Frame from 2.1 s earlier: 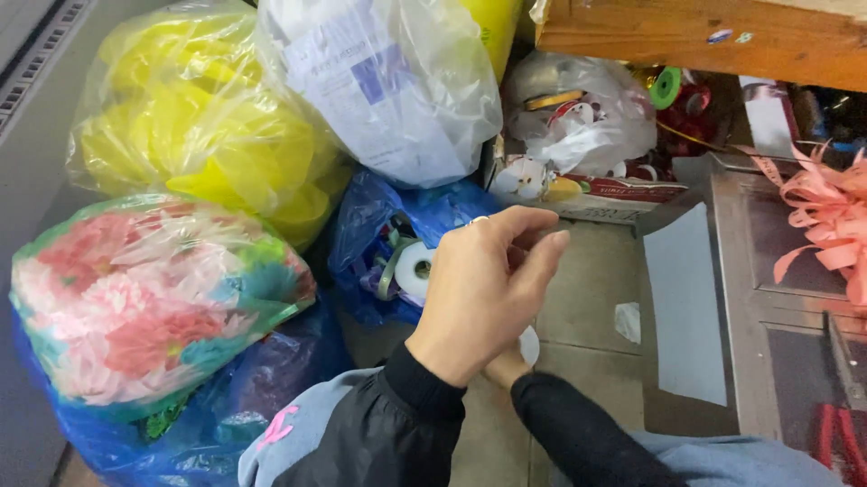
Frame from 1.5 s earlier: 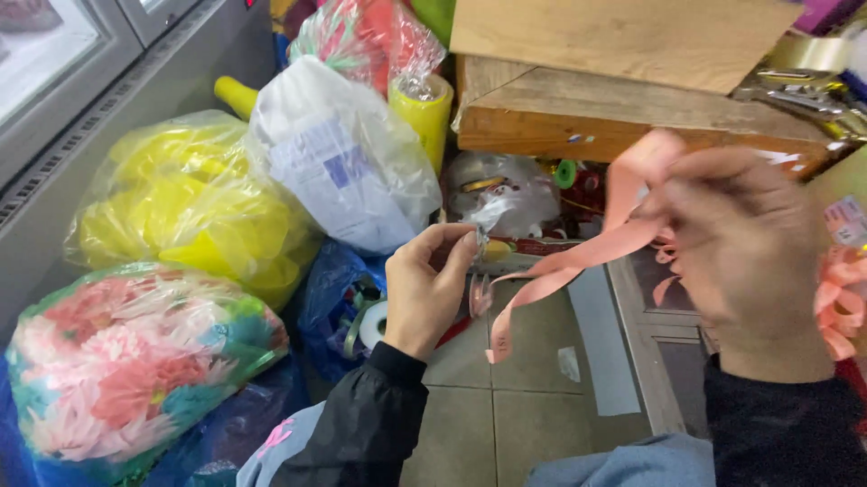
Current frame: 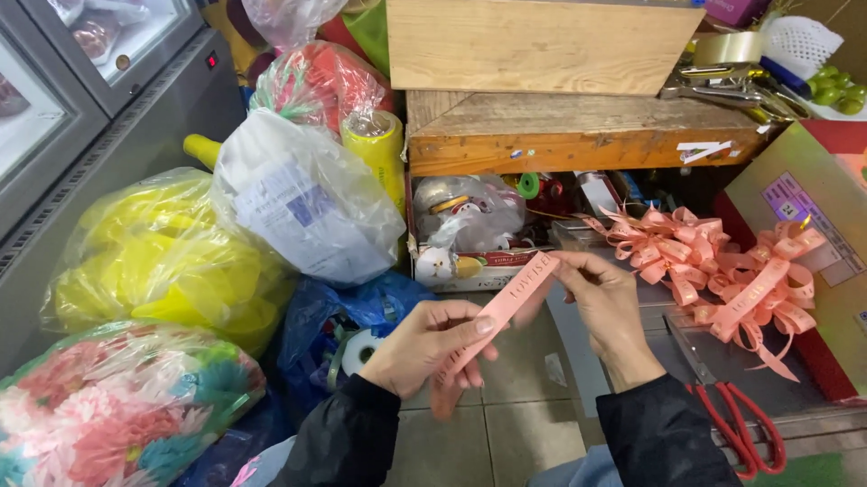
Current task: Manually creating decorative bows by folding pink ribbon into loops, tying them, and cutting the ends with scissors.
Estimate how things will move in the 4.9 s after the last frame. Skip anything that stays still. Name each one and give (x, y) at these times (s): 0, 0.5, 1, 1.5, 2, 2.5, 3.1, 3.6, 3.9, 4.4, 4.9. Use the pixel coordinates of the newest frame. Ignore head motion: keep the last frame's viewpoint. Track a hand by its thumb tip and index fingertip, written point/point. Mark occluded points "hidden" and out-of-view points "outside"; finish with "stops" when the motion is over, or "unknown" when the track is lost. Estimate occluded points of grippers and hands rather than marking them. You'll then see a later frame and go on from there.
pink ribbon with gold lettering: (501, 311) (536, 297) (507, 325) (495, 310) (514, 309) (508, 315) (490, 305) (490, 305) (475, 301) (485, 306) (484, 299)
left hand: (492, 324)/(506, 329) (481, 337)/(488, 339) (496, 334)/(497, 327) (485, 325)/(491, 317) (498, 351)/(503, 327) (505, 333)/(501, 330) (484, 309)/(484, 311) (485, 310)/(484, 313) (465, 306)/(468, 303) (486, 305)/(482, 313) (473, 306)/(472, 306)
right hand: (551, 262)/(549, 256) (590, 250)/(589, 250) (517, 285)/(513, 288) (507, 295)/(506, 277) (529, 279)/(539, 256) (505, 294)/(522, 256) (491, 333)/(486, 311) (492, 308)/(491, 299) (685, 307)/(681, 292) (628, 363)/(636, 357) (625, 345)/(630, 348)

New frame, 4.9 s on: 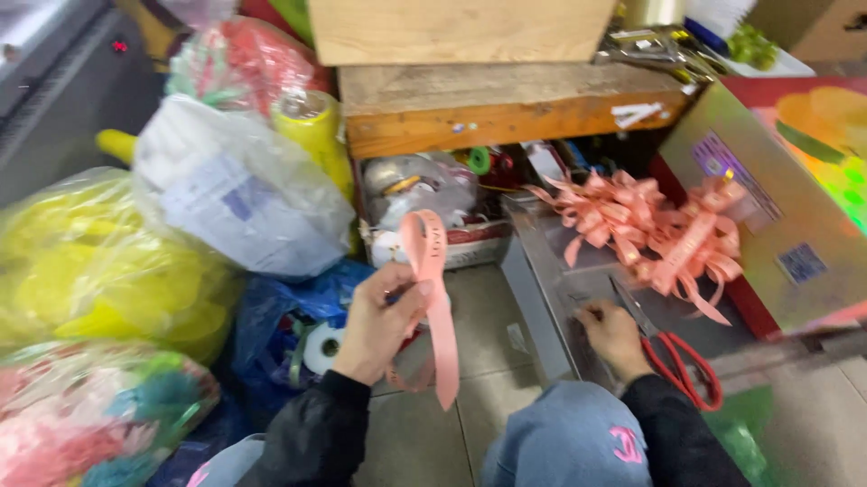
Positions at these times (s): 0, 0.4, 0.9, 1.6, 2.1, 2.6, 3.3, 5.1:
pink ribbon with gold lettering: (432, 281) (417, 272) (422, 283) (425, 284) (425, 282) (431, 286) (435, 287) (525, 272)
left hand: (422, 289)/(421, 290) (415, 286)/(412, 284) (415, 287)/(412, 280) (421, 282)/(420, 277) (425, 277)/(431, 276) (436, 281)/(442, 282) (437, 284)/(444, 289) (465, 302)/(481, 275)
right hand: (576, 310)/(581, 312) (461, 270)/(463, 275) (451, 282)/(457, 289) (448, 279)/(452, 292) (454, 272)/(453, 286) (446, 278)/(445, 288) (448, 286)/(432, 270) (523, 308)/(532, 285)

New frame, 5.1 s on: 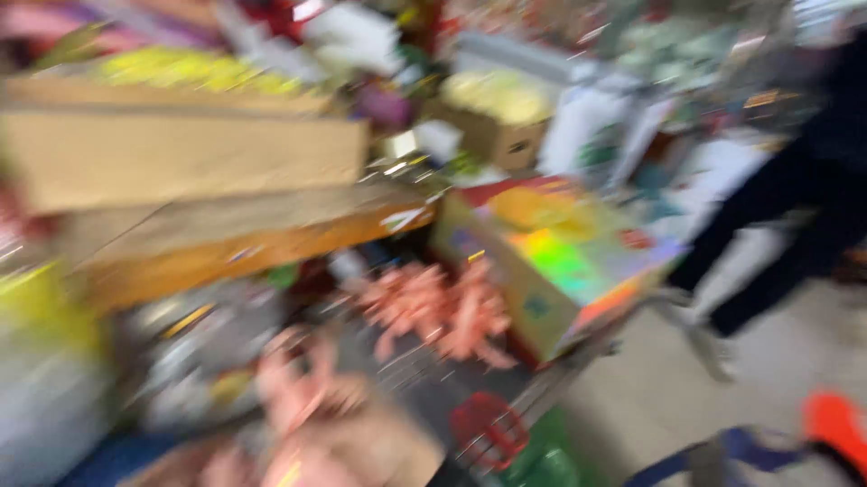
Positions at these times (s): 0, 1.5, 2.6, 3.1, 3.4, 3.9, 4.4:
pink ribbon with gold lettering: (298, 406) (253, 456) (251, 460) (243, 466) (276, 440) (376, 460) (355, 387)
left hand: (245, 463)/(260, 422) (205, 482)/(200, 430) (216, 478)/(214, 420) outside/(228, 427) outside/(197, 413) outside (109, 467)/(90, 475)
right hand: (286, 453)/(293, 425) (244, 441)/(244, 444) (263, 433)/(260, 440) (241, 466)/(232, 462) (272, 449)/(263, 439) outside/(364, 440) (372, 400)/(382, 412)

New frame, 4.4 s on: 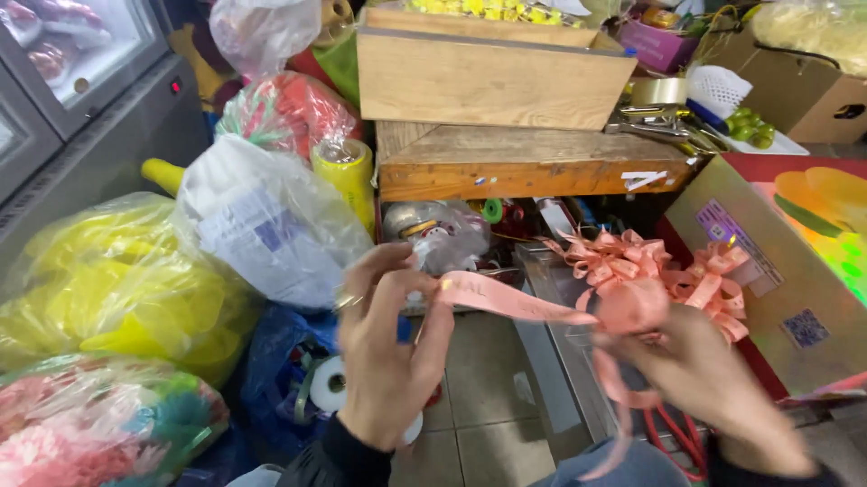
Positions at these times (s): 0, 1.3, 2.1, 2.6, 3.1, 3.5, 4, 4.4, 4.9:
pink ribbon with gold lettering: (610, 318) (507, 327) (502, 332) (498, 330) (496, 337) (501, 338) (593, 308) (519, 337) (505, 342)
left hand: (439, 292)/(431, 292) (479, 353)/(478, 315) (482, 354)/(479, 313) (472, 344)/(479, 304) (472, 356)/(495, 312) (478, 361)/(488, 288) (473, 359)/(470, 354) (463, 332)/(478, 340) (468, 354)/(472, 320)
right hand: (602, 339)/(607, 355) (505, 328)/(498, 327) (500, 330)/(492, 332) (497, 334)/(492, 335) (487, 343)/(480, 338) (489, 341)/(485, 338) (590, 303)/(574, 302) (517, 330)/(508, 323) (507, 336)/(501, 334)

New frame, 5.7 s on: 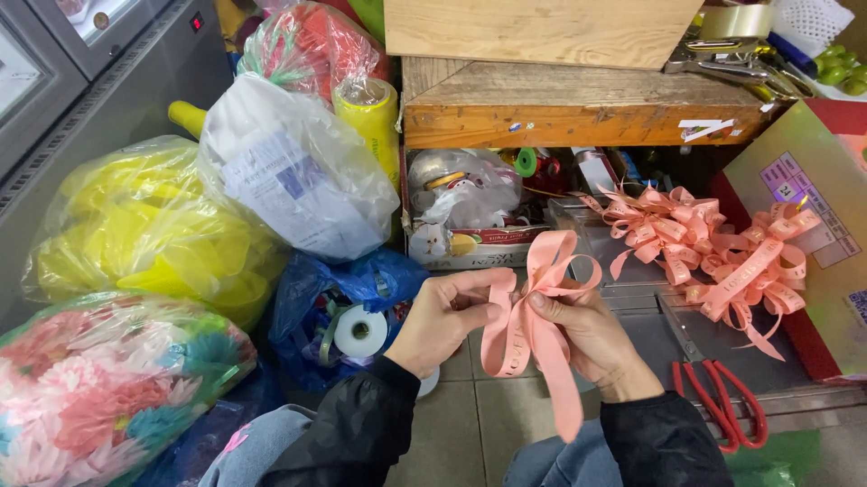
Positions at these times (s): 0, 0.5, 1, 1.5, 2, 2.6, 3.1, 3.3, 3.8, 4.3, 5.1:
pink ribbon with gold lettering: (528, 304) (522, 304) (526, 314) (615, 328) (614, 264) (537, 286) (538, 284) (539, 285) (533, 294) (524, 292) (554, 278)
left hand: (498, 309)/(508, 270) (507, 318)/(519, 273) (511, 324)/(522, 277) (512, 290)/(537, 321) (392, 231)/(397, 234) (470, 256)/(472, 244) (501, 299)/(504, 266) (509, 300)/(510, 267) (513, 300)/(517, 266) (496, 300)/(512, 267) (504, 321)/(504, 241)
right hand: (526, 290)/(522, 289) (510, 298)/(505, 292) (507, 309)/(497, 302) (621, 327)/(599, 347) (662, 306)/(649, 319) (538, 293)/(534, 292) (536, 280)/(535, 283) (538, 285)/(534, 280) (529, 289)/(518, 276) (519, 290)/(520, 291) (544, 274)/(549, 272)

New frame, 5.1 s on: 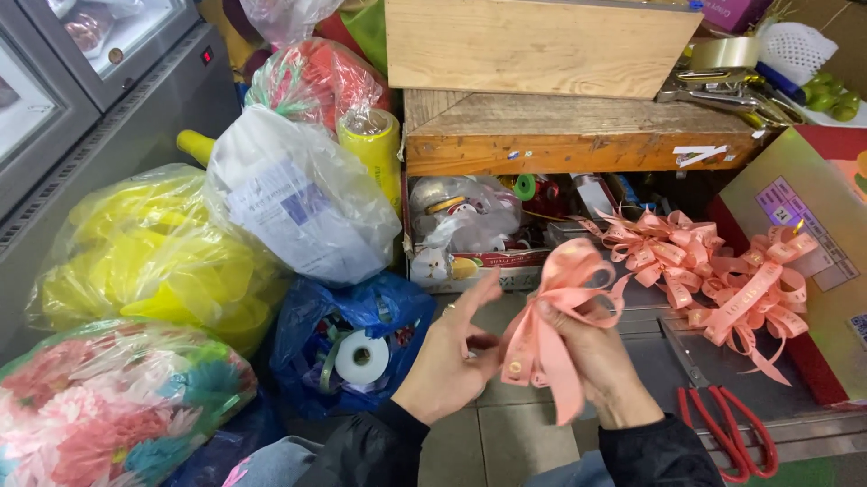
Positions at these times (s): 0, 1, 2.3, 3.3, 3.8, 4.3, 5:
pink ribbon with gold lettering: (549, 308) (573, 324) (528, 329) (529, 342) (594, 359) (697, 359) (554, 321)
left hand: (499, 353)/(498, 272) (488, 324)/(491, 314) (494, 349)/(507, 299) (504, 354)/(517, 302) (499, 311)/(532, 322) (454, 296)/(460, 300) (479, 305)/(492, 295)
right hand: (539, 303)/(544, 301) (569, 317)/(564, 311) (522, 328)/(520, 320) (504, 331)/(500, 322) (545, 413)/(577, 372) unknown

